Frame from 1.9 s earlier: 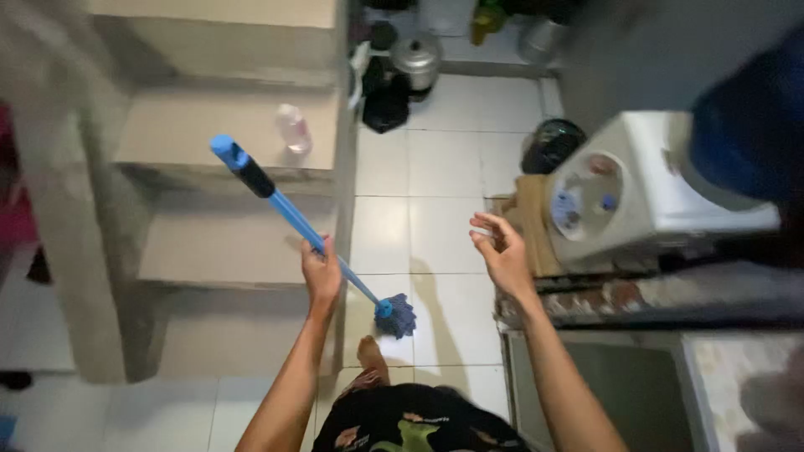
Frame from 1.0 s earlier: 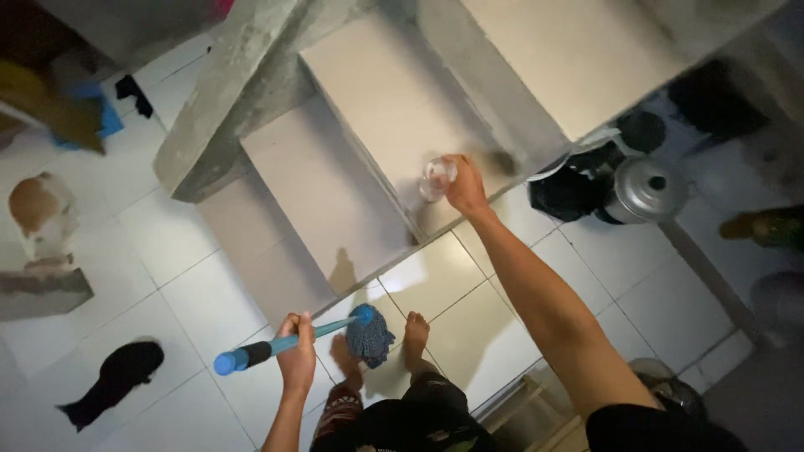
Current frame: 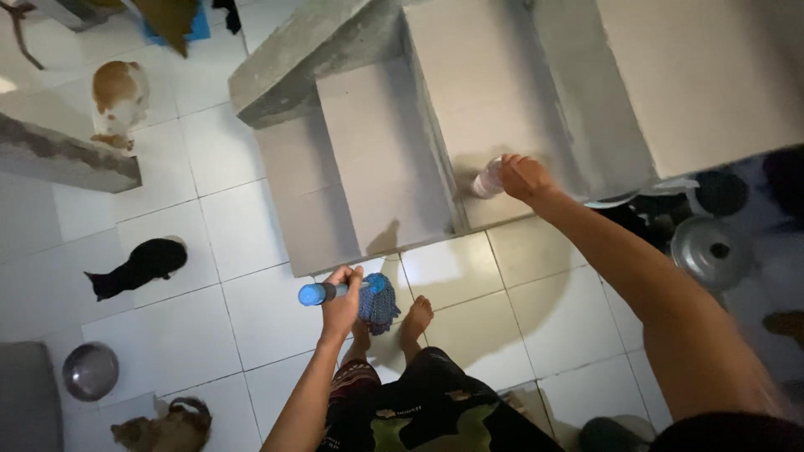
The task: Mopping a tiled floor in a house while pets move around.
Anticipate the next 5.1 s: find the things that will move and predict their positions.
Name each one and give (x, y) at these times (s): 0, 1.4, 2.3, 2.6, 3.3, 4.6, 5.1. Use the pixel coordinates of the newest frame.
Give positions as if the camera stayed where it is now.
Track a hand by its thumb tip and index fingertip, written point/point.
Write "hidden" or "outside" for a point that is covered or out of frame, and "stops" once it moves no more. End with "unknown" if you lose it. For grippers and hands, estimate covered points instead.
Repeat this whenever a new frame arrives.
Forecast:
blue string mop: (352, 289) (356, 295) (339, 306) (280, 333) outside outside outside
clear plastic bottle with pink label: (491, 178) (482, 188) (487, 190) (474, 202) (261, 237) (118, 7) outside
left hand: (359, 268)/(355, 287) (368, 280)/(363, 298) (353, 286)/(347, 306) (282, 316)/(291, 327) outside outside outside
right hand: (505, 169)/(514, 160) (496, 174)/(503, 177) (465, 200)/(490, 178) (458, 213)/(484, 193) (252, 257)/(269, 224) (95, 10)/(138, 3) outside

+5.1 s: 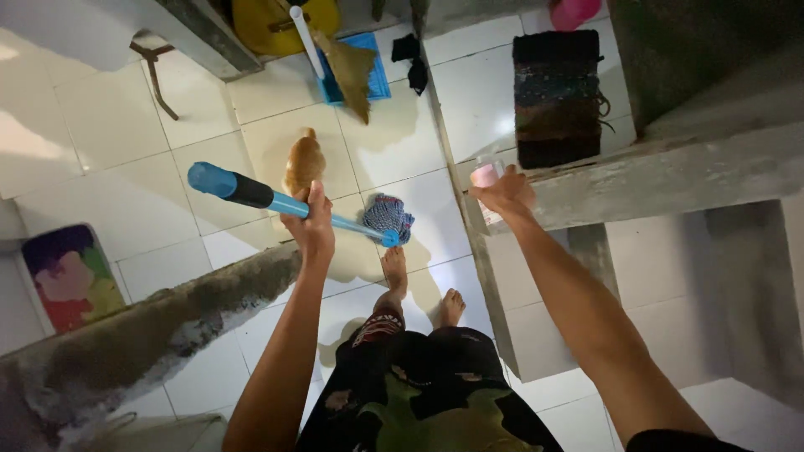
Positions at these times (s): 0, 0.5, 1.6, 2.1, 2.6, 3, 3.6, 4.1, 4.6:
blue string mop: (324, 217) (324, 202) (512, 256) (557, 275) (553, 269) (532, 289) (472, 323) (509, 309) (489, 277)
clear plastic bottle with pink label: (489, 191) (486, 232) (662, 318) (661, 304) stops
left hand: (317, 185)/(318, 209) (319, 168)/(318, 197) (529, 227)/(510, 251) (569, 250)/(550, 270) (571, 268)/(558, 269) (528, 270)/(514, 257) (451, 274)/(456, 250) (545, 273)/(514, 231) (505, 264)/(497, 246)
right hand: (471, 195)/(509, 174) (467, 231)/(504, 216) (646, 308)/(670, 318) (646, 302)/(676, 302) (650, 299)/(645, 287) (570, 304)/(564, 279) (496, 400)/(478, 364) (493, 287)/(567, 268) (516, 286)/(526, 302)

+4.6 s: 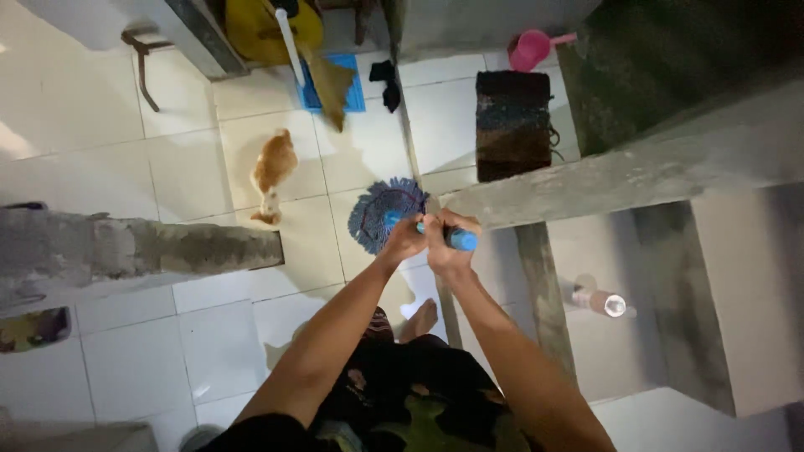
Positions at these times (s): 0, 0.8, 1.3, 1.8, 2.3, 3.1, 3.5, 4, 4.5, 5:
blue string mop: (417, 226) (404, 168) (396, 199) (390, 166) (379, 208) (393, 185) (421, 237) (400, 192) (419, 238) (389, 186)
left hand: (439, 229)/(433, 213) (419, 179)/(416, 179) (417, 213)/(409, 213) (405, 178)/(403, 178) (400, 222)/(400, 226) (411, 198)/(411, 198) (433, 252)/(439, 251) (413, 205)/(417, 199) (434, 250)/(435, 252) (408, 203)/(407, 194)
right hand: (429, 210)/(439, 229) (418, 184)/(425, 200) (406, 179)/(413, 191) (394, 194)/(396, 200) (420, 175)/(432, 187) (423, 192)/(434, 207) (447, 214)/(453, 234) (419, 208)/(424, 221) (454, 242)/(466, 263) (421, 217)/(422, 224)

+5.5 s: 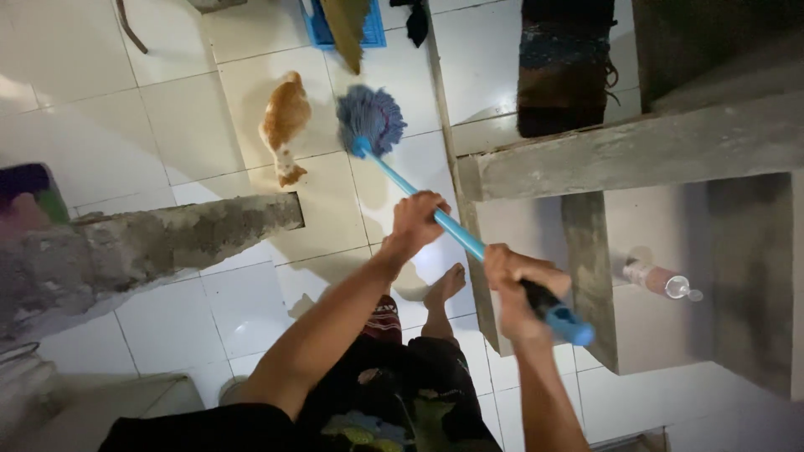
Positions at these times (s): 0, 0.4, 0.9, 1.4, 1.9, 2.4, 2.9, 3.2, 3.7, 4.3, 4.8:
blue string mop: (433, 212) (458, 253) (461, 227) (397, 209) (372, 198) (413, 166) (430, 187) (438, 195) (440, 224) (467, 177) (475, 276)
left hand: (445, 212)/(443, 211) (467, 253)/(463, 252) (477, 213)/(458, 189) (418, 185)/(388, 170) (412, 180)/(378, 114) (441, 145)/(433, 117) (457, 186)/(453, 182) (465, 191)/(453, 194) (453, 208)/(448, 205) (474, 185)/(473, 178) (479, 265)/(475, 262)
right hand: (501, 273)/(516, 287) (565, 258)/(585, 284) (552, 204)/(595, 199) (419, 201)/(390, 102) (268, 98)/(435, 72) (415, 96)/(435, 103) (435, 159)/(444, 196) (448, 165)/(453, 202) (482, 241)/(483, 251) (603, 265)/(578, 268) (608, 298)/(619, 315)

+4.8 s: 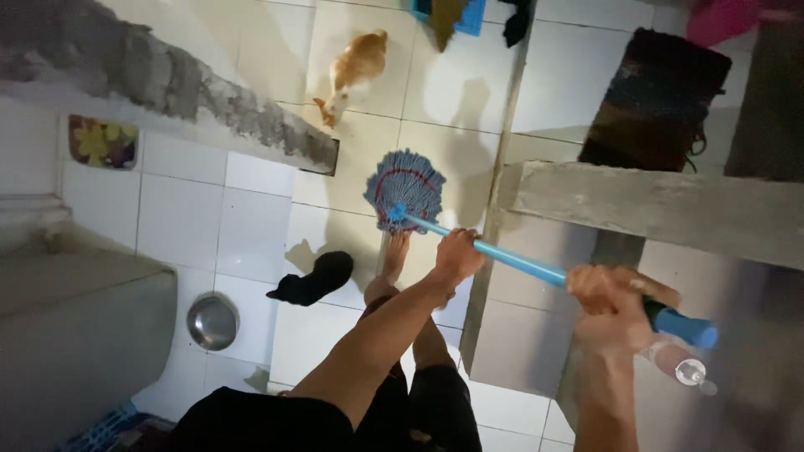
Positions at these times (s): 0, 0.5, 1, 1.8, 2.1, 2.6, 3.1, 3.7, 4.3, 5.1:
blue string mop: (472, 244) (414, 203) (414, 233) (410, 197) (481, 223) (512, 190) (486, 213) (478, 171) (399, 236) (491, 246)
left hand: (482, 247)/(479, 245) (430, 195)/(427, 199) (425, 224)/(423, 231) (426, 200)/(426, 202) (488, 222)/(489, 222) (524, 194)/(519, 195) (499, 219)/(501, 217) (497, 189)/(491, 183) (410, 241)/(409, 245) (507, 260)/(507, 258)
right hand: (608, 291)/(614, 316) (510, 258)/(508, 271) (518, 267)/(525, 283) (524, 235)/(527, 262) (632, 278)/(621, 311) (619, 274)/(610, 292) (647, 278)/(620, 293) (615, 237)/(594, 254) (545, 266)/(543, 287) (579, 276)/(574, 286)

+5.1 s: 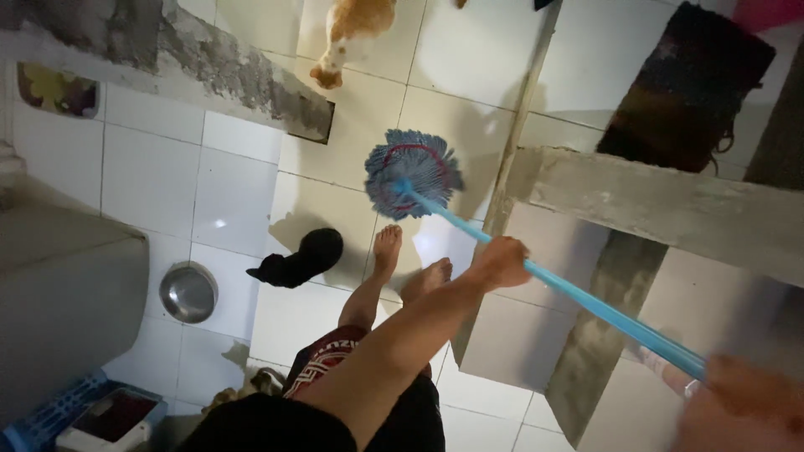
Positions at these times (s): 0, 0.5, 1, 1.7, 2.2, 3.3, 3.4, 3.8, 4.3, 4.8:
blue string mop: (509, 256) (425, 205) (515, 214) (433, 221) (327, 270) outside outside outside outside outside
clear plastic bottle with pink label: (672, 374) (672, 374) (672, 374) (685, 384) (580, 329) (544, 290) (556, 289) (552, 302) (541, 335) (525, 333)
left hand: (521, 269)/(521, 266) (435, 209)/(430, 206) (532, 234)/(518, 231) (409, 179)/(407, 181) (267, 229)/(270, 250) outside outside outside (207, 449)/outside outside
right hand: (624, 316)/(614, 324) (656, 395)/(704, 401) (650, 397)/(687, 436) (664, 371)/(693, 391) (578, 333)/(612, 328) (516, 290)/(578, 239) (521, 289)/(584, 237) (519, 299)/(573, 257) (506, 323)/(562, 297) (494, 322)/(553, 288)

